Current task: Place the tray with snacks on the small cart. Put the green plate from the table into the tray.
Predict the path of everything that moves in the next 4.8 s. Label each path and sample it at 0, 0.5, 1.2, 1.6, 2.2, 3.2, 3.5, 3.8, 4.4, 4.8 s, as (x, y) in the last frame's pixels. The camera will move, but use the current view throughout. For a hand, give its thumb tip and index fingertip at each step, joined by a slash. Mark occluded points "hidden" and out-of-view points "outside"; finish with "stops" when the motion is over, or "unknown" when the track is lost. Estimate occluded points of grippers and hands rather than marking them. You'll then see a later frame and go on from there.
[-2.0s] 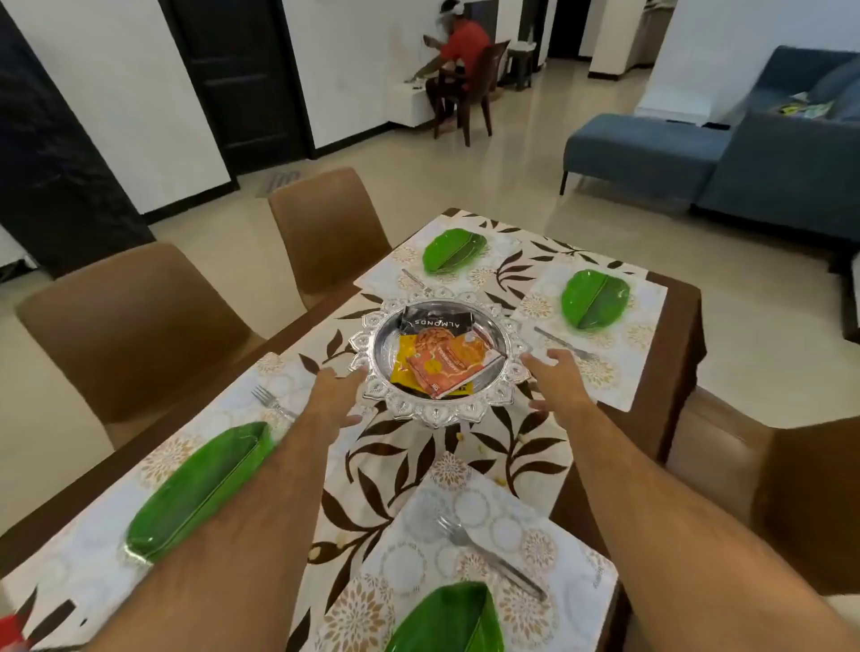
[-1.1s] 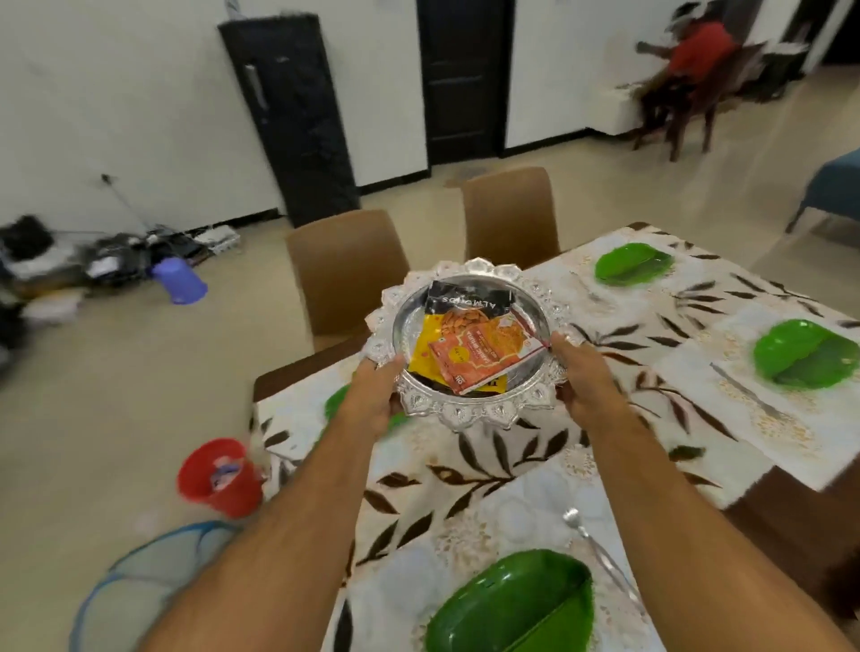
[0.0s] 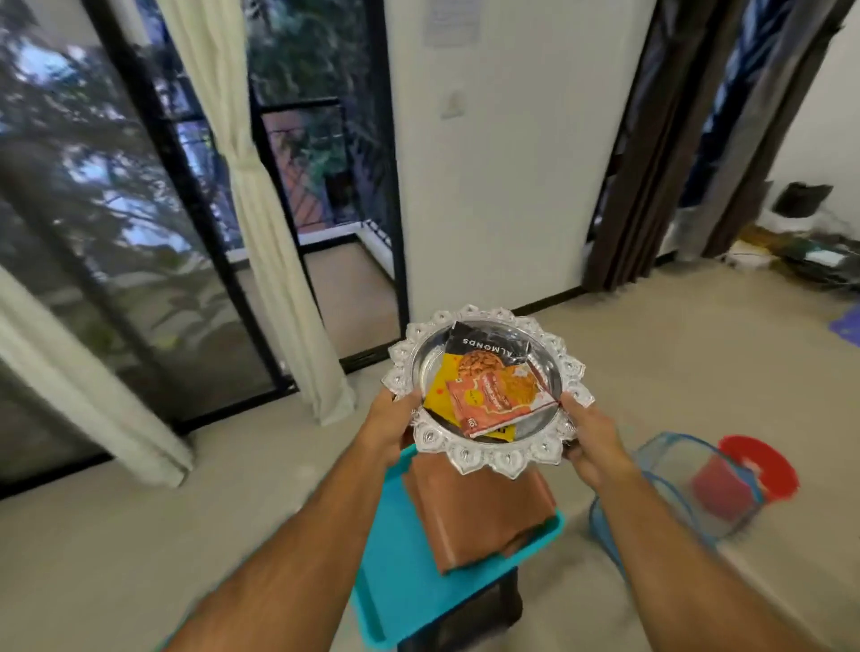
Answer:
ornate silver tray with snack packets: (486, 387) (390, 475) (392, 525) (388, 528) (387, 525) (397, 516) (397, 516) (397, 516) hidden hidden
left hand: (428, 391)/(428, 379) (342, 501)/(337, 489) (350, 555)/(344, 539) (351, 563)/(346, 555) (356, 564)/(309, 556) (460, 490)/(440, 444) (606, 545)/(601, 486) outside outside outside
right hand: (558, 394)/(549, 394) (444, 460)/(447, 455) (442, 509)/(440, 498) (435, 506)/(439, 495) (424, 502)/(430, 488) (511, 495)/(524, 469) (673, 610)/(706, 575) outside outside outside

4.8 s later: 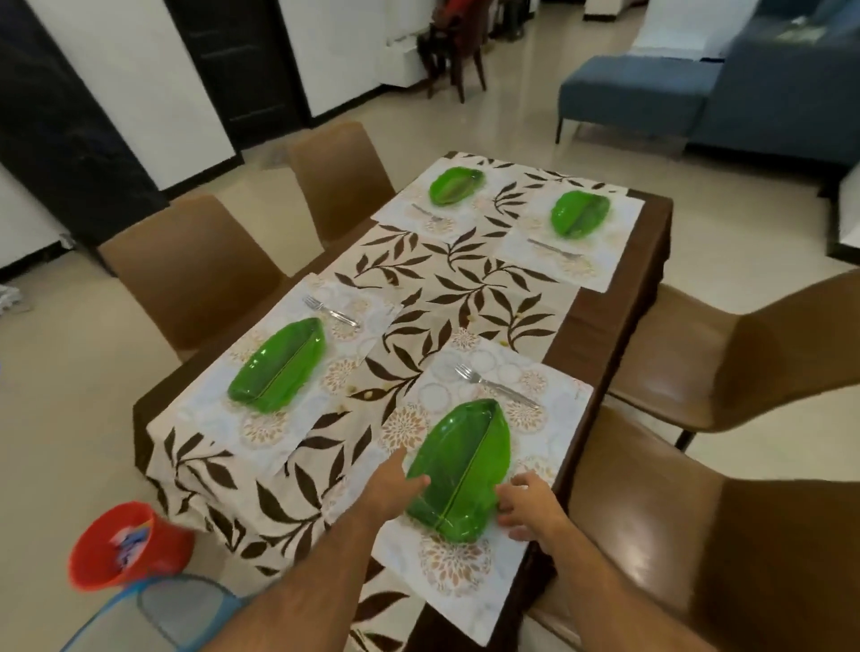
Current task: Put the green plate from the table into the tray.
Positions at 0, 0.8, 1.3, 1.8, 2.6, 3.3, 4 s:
green leaf-shaped plate: (460, 468) (400, 438) (295, 370) (281, 366) (311, 357) (652, 598) outside
left hand: (429, 477)/(400, 448) (359, 449)/(363, 438) (258, 372)/(262, 357) (243, 367)/(255, 357) (292, 342)/(288, 343) (622, 555)/(630, 545) outside
right hand: (498, 494)/(510, 489) (428, 461)/(437, 461) (316, 397)/(319, 389) (296, 388)/(305, 383) (324, 384)/(332, 374) outside outside

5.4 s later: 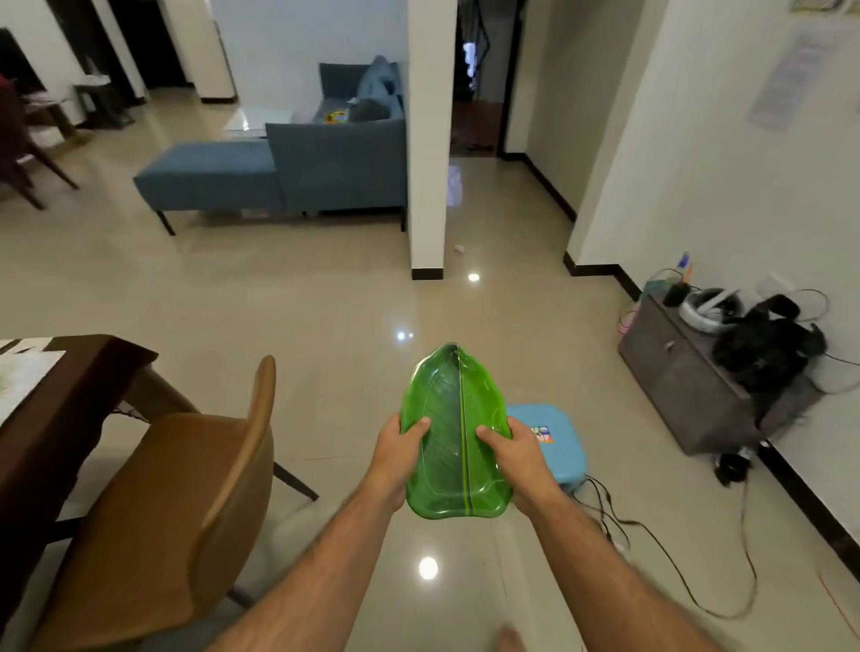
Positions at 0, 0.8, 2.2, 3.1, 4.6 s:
green leaf-shaped plate: (456, 433) (318, 255) (12, 295) outside outside
left hand: (427, 420)/(430, 415) (299, 258)/(299, 256) (10, 309)/(20, 313) outside outside
right hand: (478, 432)/(476, 425) (330, 249)/(329, 246) (7, 283)/(0, 283) outside outside

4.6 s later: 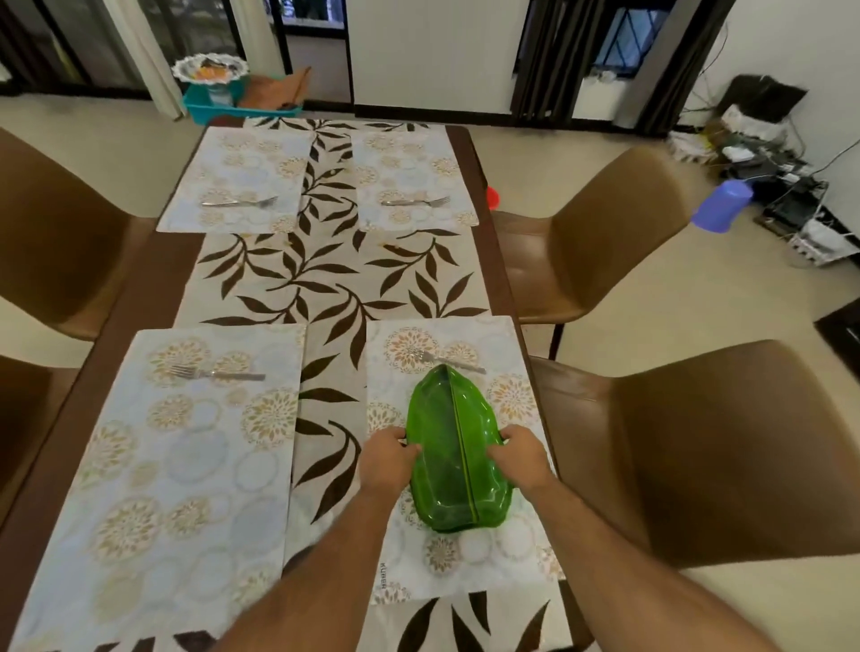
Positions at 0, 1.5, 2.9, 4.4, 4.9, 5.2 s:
green leaf-shaped plate: (456, 449) (236, 482) outside outside (42, 83) (99, 75)
left hand: (421, 447)/(417, 444) (123, 564)/(141, 546) outside outside outside (15, 13)/(17, 12)
right hand: (491, 452)/(494, 448) (210, 484)/(247, 469) outside outside outside (34, 14)/(66, 39)

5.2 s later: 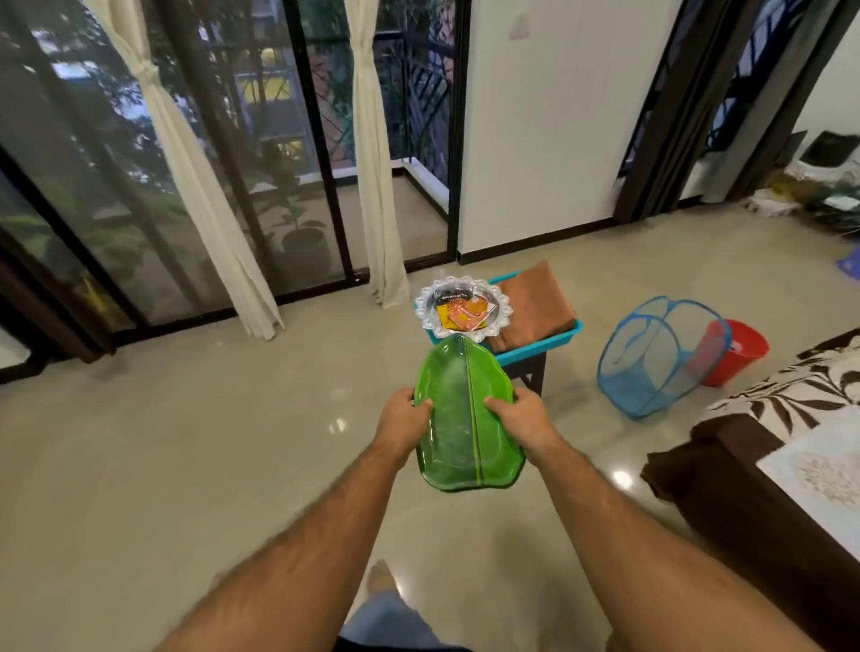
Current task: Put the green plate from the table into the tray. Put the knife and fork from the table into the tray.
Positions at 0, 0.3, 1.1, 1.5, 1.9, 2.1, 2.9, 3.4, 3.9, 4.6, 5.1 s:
green leaf-shaped plate: (466, 414) (476, 361) (467, 317) (461, 330) (461, 337) (461, 338) (459, 324) (460, 313) (460, 313) hidden hidden
left hand: (428, 403)/(433, 401) (439, 336)/(444, 335) (448, 285)/(450, 281) (445, 295)/(443, 297) (444, 303)/(443, 309) (444, 304)/(443, 306) (446, 273)/(437, 280) (521, 261)/(518, 264) (670, 328)/(669, 331) outside outside
right hand: (481, 398)/(490, 405) (486, 337)/(494, 348) (482, 278)/(487, 283) (474, 288)/(478, 288) (473, 293)/(475, 294) (473, 297)/(474, 296) (476, 272)/(482, 278) (543, 275)/(543, 279) (704, 367)/(701, 379) outside outside

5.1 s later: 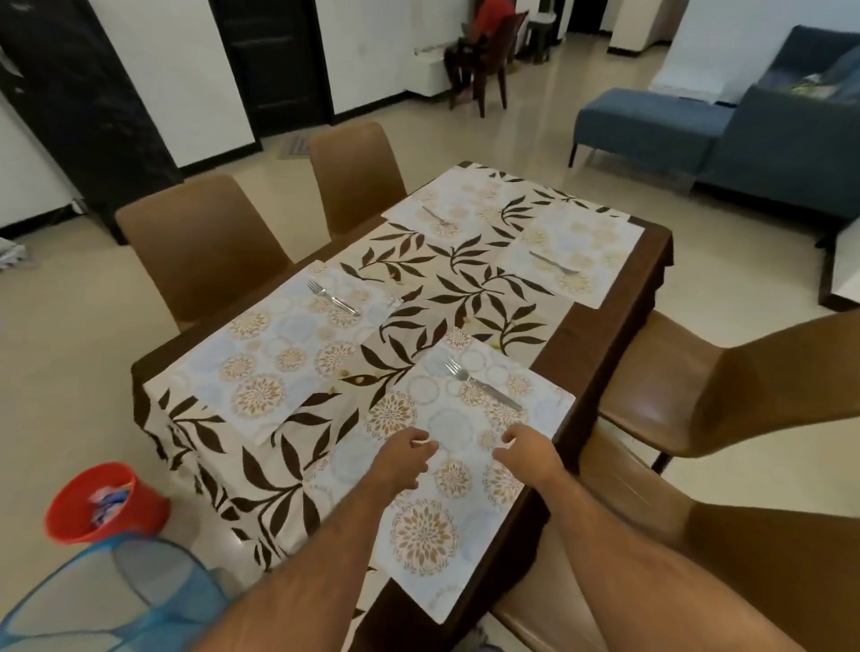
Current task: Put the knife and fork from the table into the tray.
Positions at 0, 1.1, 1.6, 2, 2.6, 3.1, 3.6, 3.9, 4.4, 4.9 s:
steel fork: (484, 386) (447, 446) (276, 428) (277, 366) (288, 301) (256, 287) (276, 299) (336, 318) (470, 524) outside
steel fork: (333, 298) (333, 298) (333, 298) (333, 298) (333, 298) (328, 295) (319, 316) (324, 314) (458, 522) outside
left hand: (435, 441)/(427, 435) (384, 435)/(384, 437) (274, 412)/(289, 421) (276, 355)/(284, 357) (288, 287)/(294, 291) (257, 276)/(263, 282) (279, 287)/(284, 294) (330, 308)/(334, 321) (476, 524)/(472, 539) outside
right hand: (495, 450)/(504, 440) (445, 450)/(453, 450) (269, 430)/(271, 430) (307, 367)/(309, 369) (328, 311)/(339, 309) (331, 304)/(340, 300) (313, 331)/(314, 330) (317, 323)/(311, 324) (447, 553)/(433, 553) outside

